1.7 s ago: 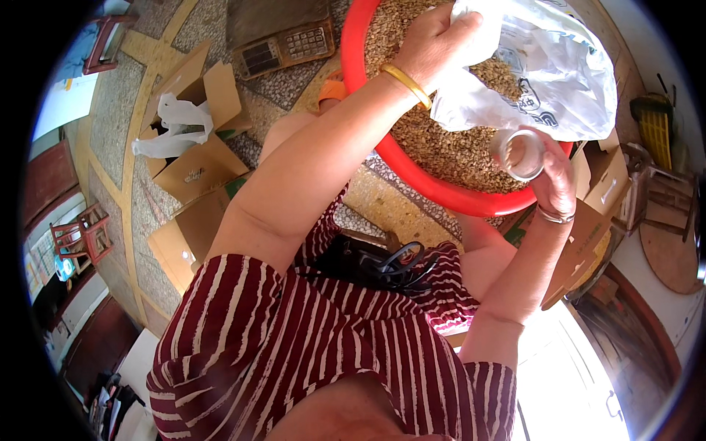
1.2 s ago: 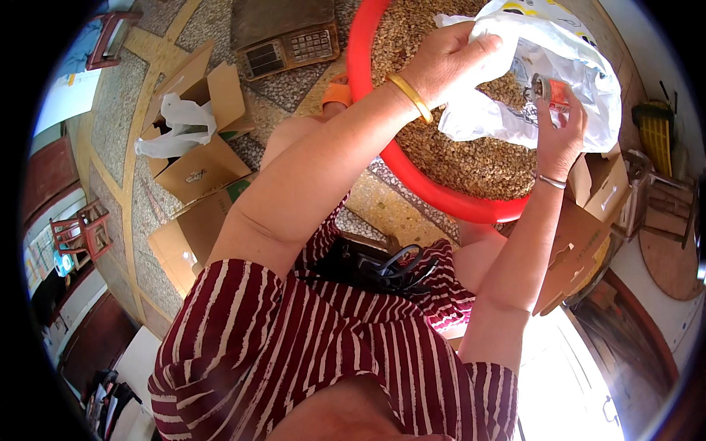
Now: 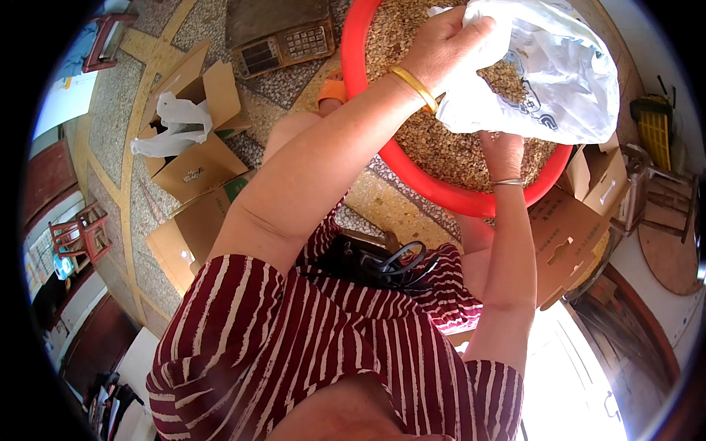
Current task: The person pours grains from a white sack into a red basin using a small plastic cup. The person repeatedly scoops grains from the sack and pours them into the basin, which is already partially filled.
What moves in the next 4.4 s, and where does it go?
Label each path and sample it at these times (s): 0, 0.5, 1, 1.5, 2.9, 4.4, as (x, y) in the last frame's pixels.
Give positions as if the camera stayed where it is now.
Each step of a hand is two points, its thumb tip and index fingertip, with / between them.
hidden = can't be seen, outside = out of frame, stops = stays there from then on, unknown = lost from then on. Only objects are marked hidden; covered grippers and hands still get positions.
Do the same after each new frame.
white plastic bag: (555, 71) (550, 68) (554, 65) (550, 57) (550, 68) (545, 58)
small clear plastic cup with orange label: (492, 133) (467, 140) (536, 94) (560, 81) (492, 143) (541, 104)
left hand: (491, 25)/(506, 27) (484, 22)/(499, 20) (477, 26)/(497, 29) (490, 28)/(497, 34) (474, 9)/(489, 7) (483, 21)/(493, 28)
right hand: (479, 124)/(494, 110) (481, 133)/(474, 131) (539, 105)/(554, 91) (544, 93)/(575, 81) (508, 137)/(498, 134) (555, 124)/(557, 98)

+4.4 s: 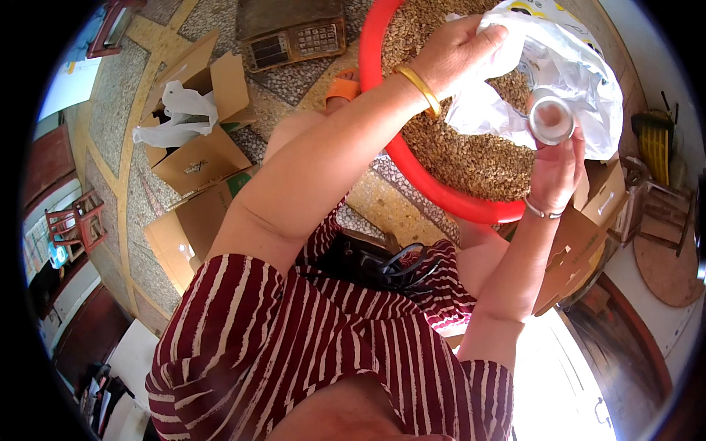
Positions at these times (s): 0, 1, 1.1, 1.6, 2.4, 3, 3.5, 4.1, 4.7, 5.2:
white plastic bag: (560, 75) (560, 83) (562, 84) (570, 86) (564, 70) (562, 87) (560, 87) (563, 88) (565, 82) (563, 75)
small clear plastic cup with orange label: (550, 117) (477, 141) (484, 146) (555, 123) (556, 81) (490, 147) (477, 139) (522, 153) (564, 102) (573, 112)
left hand: (505, 34)/(512, 41) (495, 23)/(509, 25) (495, 22)/(510, 23) (498, 31)/(511, 32) (511, 43)/(514, 48) (493, 21)/(503, 22) (494, 20)/(509, 21) (497, 24)/(509, 25) (502, 34)/(519, 42) (506, 32)/(511, 51)
right hand: (563, 137)/(566, 113) (489, 136)/(483, 132) (500, 142)/(490, 135) (576, 138)/(563, 117) (541, 94)/(565, 77) (491, 150)/(497, 133) (469, 138)/(479, 128) (547, 154)/(530, 134) (551, 110)/(574, 96) (572, 133)/(590, 118)

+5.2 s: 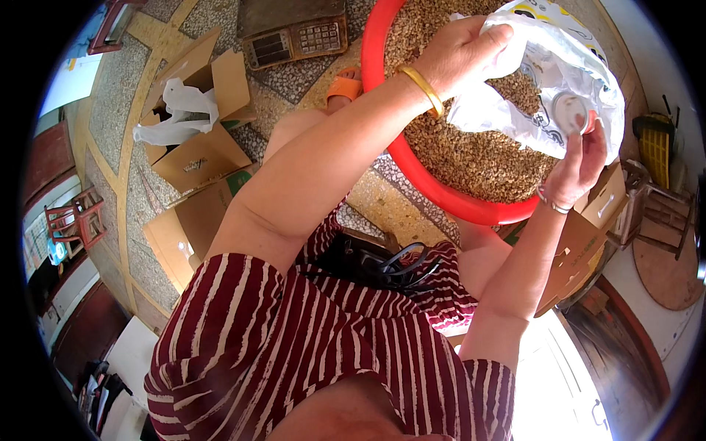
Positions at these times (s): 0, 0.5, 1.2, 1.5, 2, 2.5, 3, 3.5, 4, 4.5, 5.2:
small clear plastic cup with orange label: (574, 114) (481, 143) (477, 143) (506, 161) (552, 96) (562, 99) (479, 141) (468, 141) (506, 163) (552, 96) (554, 119)
left hand: (509, 33)/(513, 52) (501, 24)/(516, 29) (500, 22)/(515, 27) (502, 23)/(517, 26) (507, 35)/(524, 44) (512, 38)/(518, 50) (497, 25)/(510, 27) (498, 25)/(514, 27) (497, 23)/(511, 25) (508, 35)/(524, 48) (509, 31)/(520, 39)
right hand: (573, 135)/(591, 120) (478, 146)/(488, 132) (490, 139)/(485, 133) (529, 159)/(513, 141) (538, 104)/(562, 88) (560, 118)/(584, 105) (478, 144)/(488, 131) (470, 138)/(473, 135) (530, 161)/(511, 140) (545, 103)/(566, 92) (567, 140)/(572, 116)

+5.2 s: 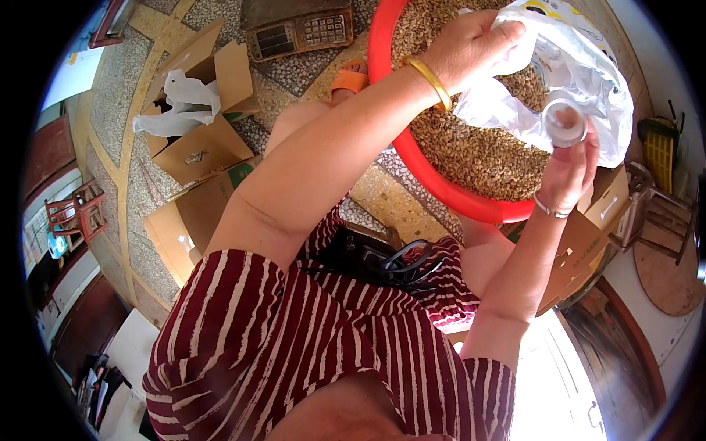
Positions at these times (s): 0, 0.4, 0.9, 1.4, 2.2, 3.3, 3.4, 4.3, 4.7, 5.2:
small clear plastic cup with orange label: (564, 119) (483, 140) (472, 136) (515, 161) (571, 82) (474, 134) (469, 138) (559, 95) (579, 97) (481, 139)
left hand: (522, 27)/(532, 36) (513, 21)/(528, 28) (512, 19)/(527, 27) (513, 21)/(527, 29) (523, 35)/(539, 48) (515, 18)/(530, 26) (514, 19)/(529, 26) (517, 27)/(531, 36) (522, 33)/(539, 41) (506, 17)/(520, 23)
right hand: (577, 141)/(581, 117) (480, 140)/(491, 126) (469, 136)/(475, 130) (544, 160)/(524, 135) (554, 94)/(580, 83) (468, 137)/(475, 133) (474, 136)/(477, 133) (547, 101)/(569, 88) (564, 108)/(591, 102) (483, 146)/(491, 127)

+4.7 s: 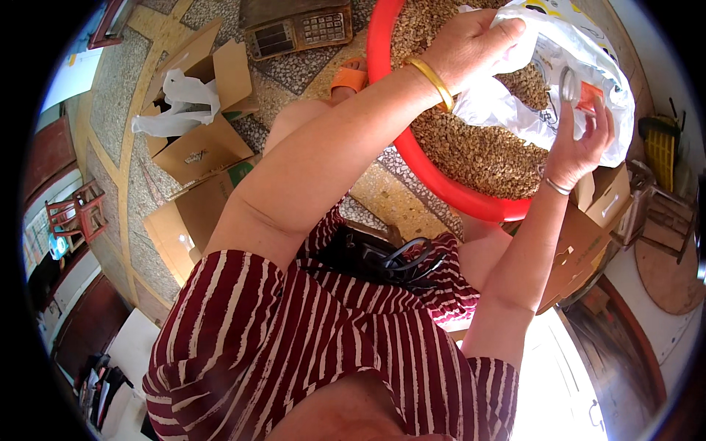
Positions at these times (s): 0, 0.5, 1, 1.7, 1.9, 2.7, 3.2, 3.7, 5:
small clear plastic cup with orange label: (579, 93) (481, 136) (473, 127) (558, 122) (567, 105) (531, 135) (474, 131) (478, 149) (576, 102)
left hand: (520, 28)/(537, 37) (504, 12)/(518, 18) (507, 13)/(522, 18) (512, 21)/(526, 31) (519, 27)/(534, 44) (516, 19)/(530, 31) (514, 16)/(527, 30) (515, 18)/(529, 30) (489, 93)/(470, 48)
right hand: (564, 104)/(591, 97) (483, 143)/(491, 124) (468, 131)/(474, 124) (579, 139)/(569, 118) (570, 113)/(582, 107) (545, 147)/(548, 119) (467, 127)/(479, 120) (499, 143)/(488, 132) (562, 109)/(590, 106)

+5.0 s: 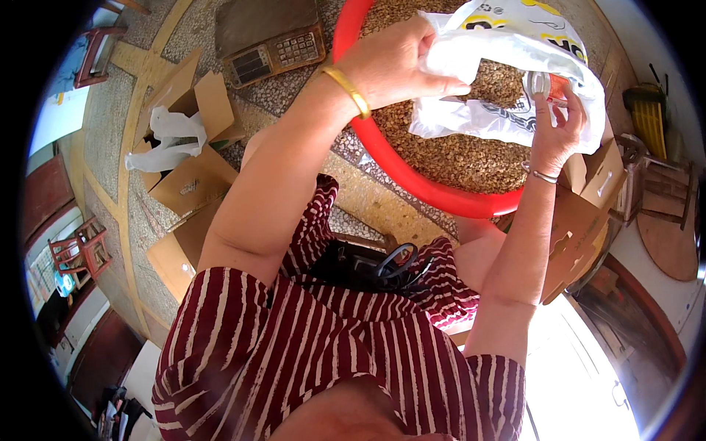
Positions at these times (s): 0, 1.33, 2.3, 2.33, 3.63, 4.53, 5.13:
small clear plastic cup with orange label: (548, 86) (546, 101) (518, 111) (515, 114) (463, 127) (526, 94) (465, 160)
left hand: (454, 93)/(432, 51) (460, 14)/(465, 10) (448, 26)/(461, 10) (447, 28)/(460, 12) (464, 24)/(475, 35) (496, 94)/(504, 83) (468, 33)/(482, 53)
right hand: (535, 95)/(563, 88) (563, 119)/(577, 106) (531, 114)/(544, 94) (527, 117)/(540, 96) (481, 122)/(471, 117) (512, 96)/(527, 71) (483, 163)/(477, 137)

